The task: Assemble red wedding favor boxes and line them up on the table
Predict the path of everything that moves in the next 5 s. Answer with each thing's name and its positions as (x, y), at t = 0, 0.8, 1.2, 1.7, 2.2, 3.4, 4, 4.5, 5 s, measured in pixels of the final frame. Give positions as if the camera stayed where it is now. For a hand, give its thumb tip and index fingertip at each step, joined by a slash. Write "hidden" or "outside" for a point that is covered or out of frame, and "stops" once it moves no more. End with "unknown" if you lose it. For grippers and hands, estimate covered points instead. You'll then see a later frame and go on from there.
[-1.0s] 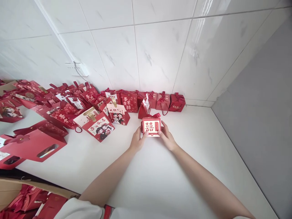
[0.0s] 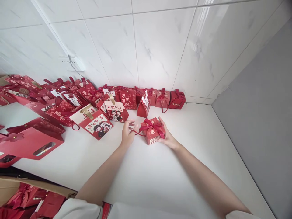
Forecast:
red favor box with ribbon bow and cord handle: (153, 131) (145, 138) (99, 151) (70, 157) (61, 173) (81, 168) (71, 192) (82, 170) (77, 166)
left hand: (136, 125)/(135, 123) (117, 124)/(116, 120) (89, 128)/(89, 123) outside (53, 186)/(51, 181) (105, 166)/(106, 162) (26, 193)/(44, 153) (52, 172)/(50, 151) (35, 172)/(29, 152)
right hand: (159, 139)/(160, 118) (149, 147)/(156, 122) (155, 139)/(154, 126) (153, 140)/(151, 133) stops

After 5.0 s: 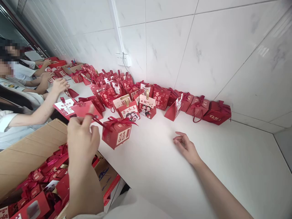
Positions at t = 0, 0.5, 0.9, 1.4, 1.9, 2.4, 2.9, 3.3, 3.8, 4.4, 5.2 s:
red favor box with ribbon bow and cord handle: (117, 133) (70, 153) (113, 126) (85, 109) (52, 89) (52, 89) (52, 89) hidden hidden hidden hidden
triangular favor box with cartoon couple and gold loop: (130, 113) (130, 113) (130, 113) (130, 113) (130, 113) (130, 113) (138, 119) (163, 138) (165, 137) (166, 136) (166, 135)
left hand: (95, 125)/(94, 112) (96, 126)/(63, 108) (103, 124)/(100, 104) unknown
right hand: (176, 141)/(176, 134) (176, 141)/(176, 134) (176, 141)/(176, 134) (176, 141)/(176, 134) (176, 139)/(175, 133) (176, 139)/(175, 133) (176, 138)/(175, 132) (176, 135)/(175, 127) (167, 124)/(170, 130) (171, 130)/(170, 131) (170, 131)/(170, 130)

